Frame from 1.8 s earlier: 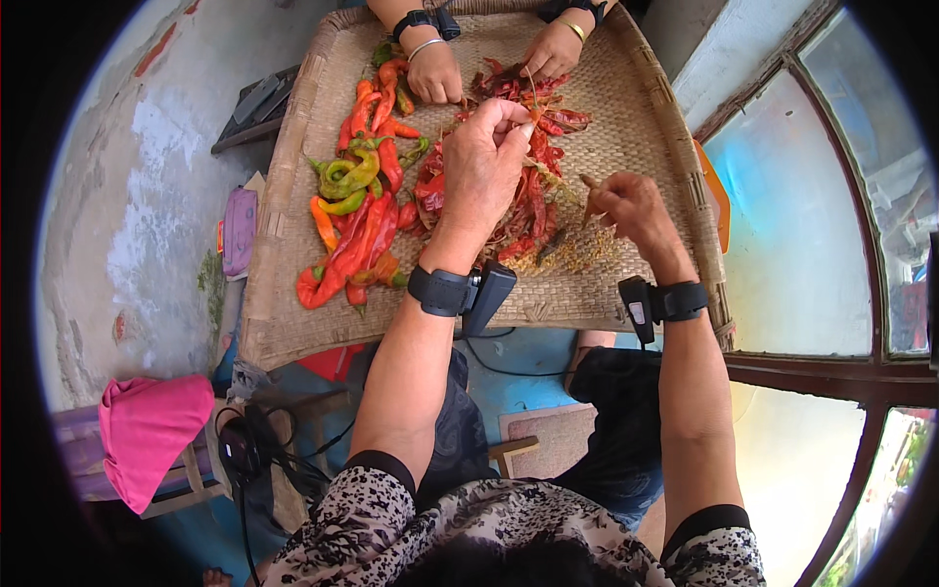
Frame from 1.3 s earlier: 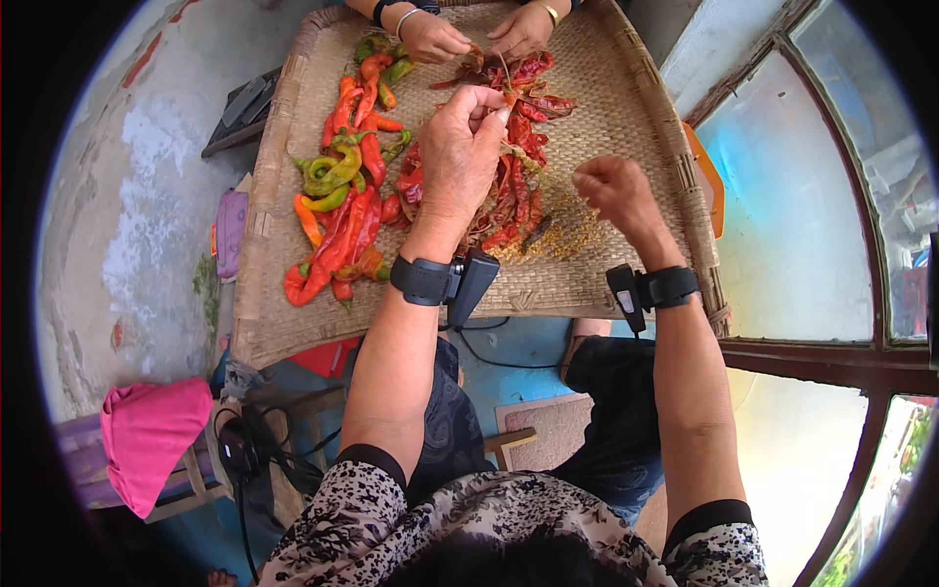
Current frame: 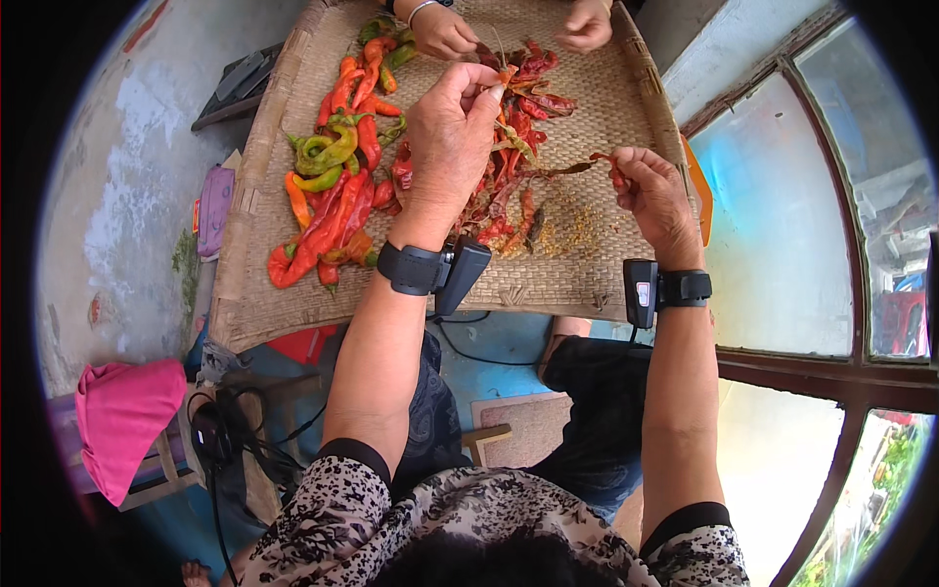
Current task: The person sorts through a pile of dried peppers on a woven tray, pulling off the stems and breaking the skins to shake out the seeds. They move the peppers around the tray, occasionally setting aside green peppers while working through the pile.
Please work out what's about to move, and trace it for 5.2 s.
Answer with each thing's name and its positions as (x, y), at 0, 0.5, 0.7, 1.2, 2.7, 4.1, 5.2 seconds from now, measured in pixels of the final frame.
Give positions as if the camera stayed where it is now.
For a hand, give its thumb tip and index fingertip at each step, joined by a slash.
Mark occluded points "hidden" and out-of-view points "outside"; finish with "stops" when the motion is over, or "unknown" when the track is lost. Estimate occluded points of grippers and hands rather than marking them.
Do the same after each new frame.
stringy dried red pepper: (605, 161) (622, 144) (697, 127) hidden hidden hidden hidden
blackened dried pepper: (536, 226) (536, 226) (536, 226) (536, 226) (536, 226) (696, 148) hidden
left hand: (493, 83)/(495, 78) (501, 93)/(499, 85) (501, 92)/(500, 86) (503, 94)/(500, 86) (499, 94)/(496, 87) (479, 82)/(478, 74) (459, 136)/(457, 104)
right hand: (621, 149)/(613, 156) (653, 143)/(644, 137) (711, 139)/(703, 129) (566, 164)/(567, 150) (605, 187)/(595, 171) (688, 142)/(677, 143) (687, 130)/(673, 130)

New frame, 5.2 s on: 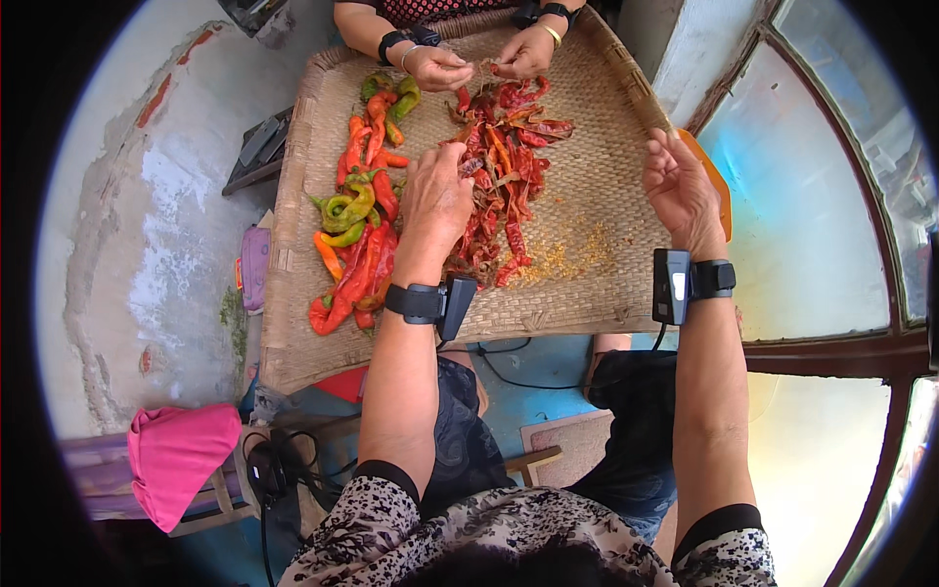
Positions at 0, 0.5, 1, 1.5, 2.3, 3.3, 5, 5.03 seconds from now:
brown dried pepper scrap: hidden (549, 195) (610, 163) hidden hidden (611, 168) stops
torn dried red pepper skin: hidden hidden hidden (510, 189) (579, 172) hidden hidden hidden
dried orange-red pepper: hidden hidden hidden hidden hidden (520, 215) (530, 196) (532, 193)
left hand: (468, 177)/(461, 147) (529, 189)/(527, 169) (492, 172)/(485, 156) (517, 197)/(512, 184) (504, 160)/(501, 153) (513, 171)/(511, 162) (524, 182)/(528, 182) (525, 182)/(528, 183)
right hand: (682, 128)/(669, 131) (556, 185)/(556, 205) (645, 134)/(637, 141) (595, 155)/(591, 160) (581, 172)/(581, 181) (527, 201)/(528, 199) (533, 198)/(536, 179) (531, 199)/(533, 184)

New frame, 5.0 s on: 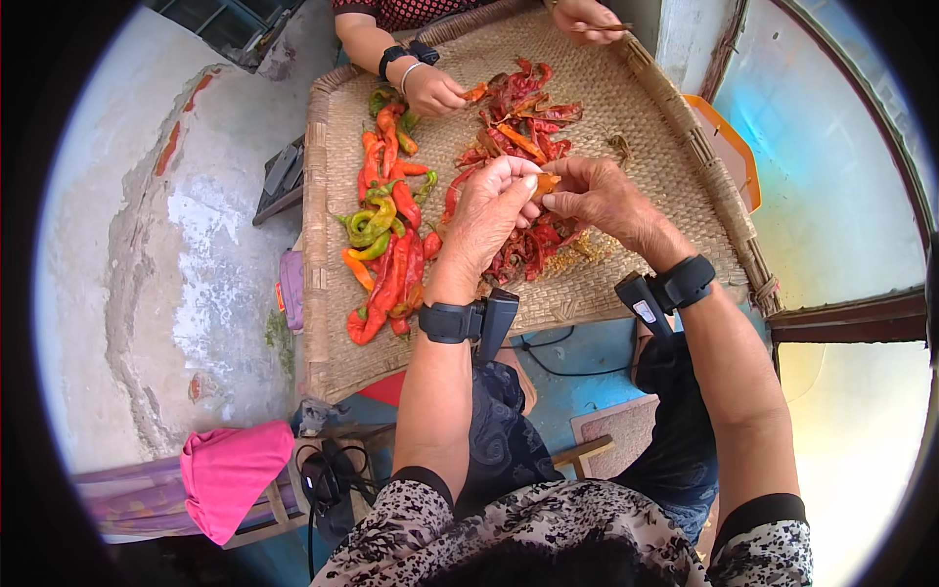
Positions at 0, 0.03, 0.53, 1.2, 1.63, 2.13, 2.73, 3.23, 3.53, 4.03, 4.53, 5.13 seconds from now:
dried orange-red pepper: (544, 185) (545, 182) (630, 112) hidden hidden hidden hidden hidden hidden hidden hidden hidden
dried orange pepper: hidden hidden hidden (575, 169) (701, 101) hidden hidden hidden hidden hidden hidden hidden
large bright red pepper: hidden hidden hidden hidden (511, 201) (508, 192) (524, 181) (524, 181) (533, 182) (522, 183) (531, 184) (544, 195)
dried crimson pepper: hidden hidden hidden hidden hidden hidden (558, 176) (634, 121) hidden hidden hidden hidden
left hand: (535, 172)/(540, 172) (535, 172)/(540, 172) (486, 164)/(490, 157) (534, 168)/(529, 160) (457, 195)/(449, 189) (514, 205)/(490, 183) (525, 171)/(521, 155) (518, 165)/(516, 156) (530, 165)/(529, 153) (515, 164)/(516, 157) (531, 166)/(533, 157) (542, 174)/(545, 165)
right hand: (546, 187)/(549, 167) (545, 188)/(546, 173) (651, 112)/(651, 119) (599, 135)/(596, 154) (733, 94)/(715, 94) (559, 188)/(561, 195) (540, 183)/(547, 201) (656, 105)/(648, 115) (608, 136)/(606, 157) (586, 149)/(589, 158) (595, 147)/(592, 132) (563, 156)/(563, 168)

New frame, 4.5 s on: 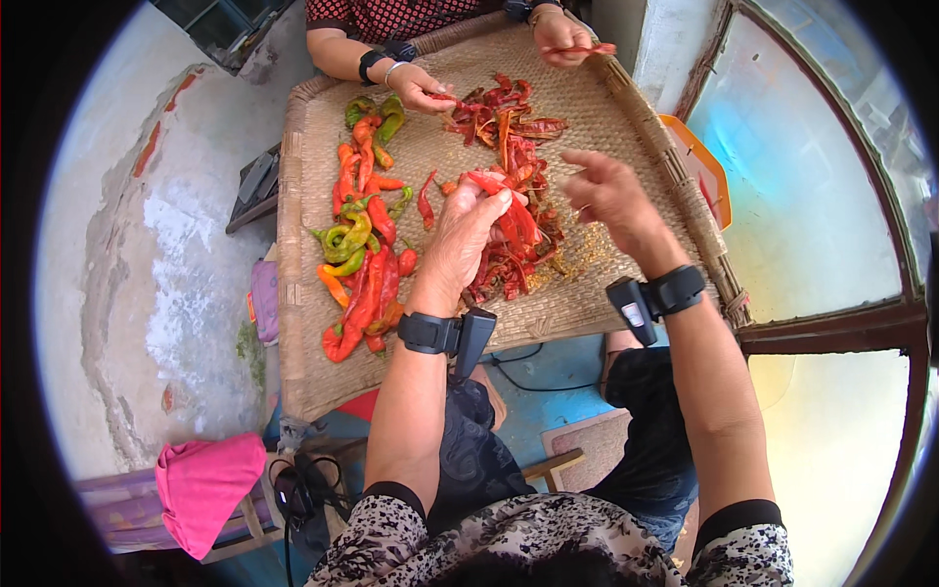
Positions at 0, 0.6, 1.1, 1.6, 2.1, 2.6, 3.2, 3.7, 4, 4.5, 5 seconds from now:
large bright red pepper: (506, 205) (518, 216) (528, 223) (543, 210) (535, 204) (528, 233) (708, 150) hidden hidden hidden hidden
slender orange-red pepper: hidden (526, 177) (560, 175) (578, 165) hidden hidden hidden hidden hidden hidden hidden
small dried red pepper: hidden hidden hidden hidden hidden hidden hidden hidden hidden (529, 220) (545, 179)
left hand: (507, 188)/(510, 179) (517, 196)/(521, 187) (532, 205)/(535, 196) (538, 207)/(536, 191) (530, 201)/(526, 185) (533, 200)/(534, 190) (506, 181)/(515, 180) (501, 181)/(506, 174) (476, 167)/(482, 165) (521, 180)/(526, 177) (433, 210)/(429, 201)
right hand: (571, 170)/(568, 155) (539, 179)/(538, 190) (538, 193)/(540, 196) (597, 147)/(594, 154) (654, 135)/(641, 144) (534, 197)/(535, 203) (658, 135)/(652, 129) (598, 202)/(603, 194) (623, 158)/(627, 150) (532, 225)/(538, 217) (561, 186)/(559, 199)

